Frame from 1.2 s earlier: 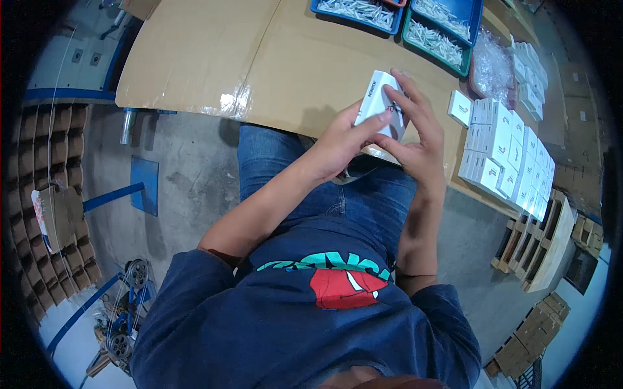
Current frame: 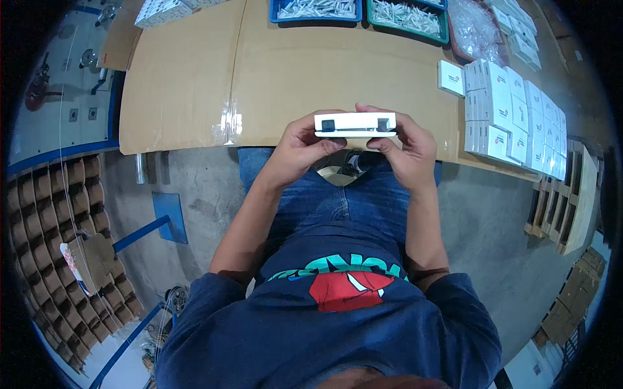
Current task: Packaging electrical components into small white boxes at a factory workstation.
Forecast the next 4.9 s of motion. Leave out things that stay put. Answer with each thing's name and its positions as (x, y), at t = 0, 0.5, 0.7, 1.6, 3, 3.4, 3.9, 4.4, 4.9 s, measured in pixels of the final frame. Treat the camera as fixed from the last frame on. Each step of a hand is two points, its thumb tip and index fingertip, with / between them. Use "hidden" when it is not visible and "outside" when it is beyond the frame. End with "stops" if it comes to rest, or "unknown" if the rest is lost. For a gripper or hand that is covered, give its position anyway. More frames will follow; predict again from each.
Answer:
left hand: (338, 144)/(346, 116) (347, 147)/(353, 110) (346, 148)/(347, 111) (345, 139)/(345, 112) (340, 134)/(341, 110) (345, 134)/(342, 108) stops
right hand: (368, 140)/(368, 113) (372, 136)/(369, 113) (370, 137)/(369, 113) (370, 140)/(372, 112) (363, 137)/(365, 110) (363, 136)/(364, 110) (362, 133)/(360, 106) (363, 129)/(361, 107) (368, 126)/(368, 104)

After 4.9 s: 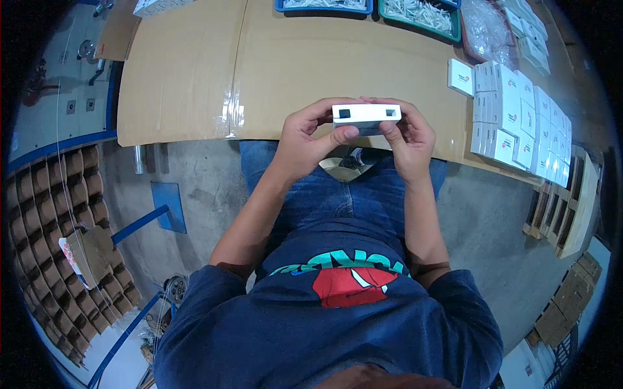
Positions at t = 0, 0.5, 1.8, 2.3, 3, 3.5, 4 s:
white square plastic terminal box: (366, 116) (379, 133) (375, 101) (362, 100) (354, 93) (353, 96) (333, 24)
left hand: (355, 131)/(356, 104) (361, 146)/(365, 118) (349, 104)/(353, 92) (350, 105)/(348, 101) (338, 97)/(333, 88) (334, 100)/(329, 92) (283, 90)/(277, 90)
right hand: (378, 125)/(378, 102) (367, 145)/(382, 119) (352, 111)/(371, 82) (363, 107)/(358, 96) (359, 108)/(362, 89) (361, 114)/(361, 100) (347, 38)/(349, 22)

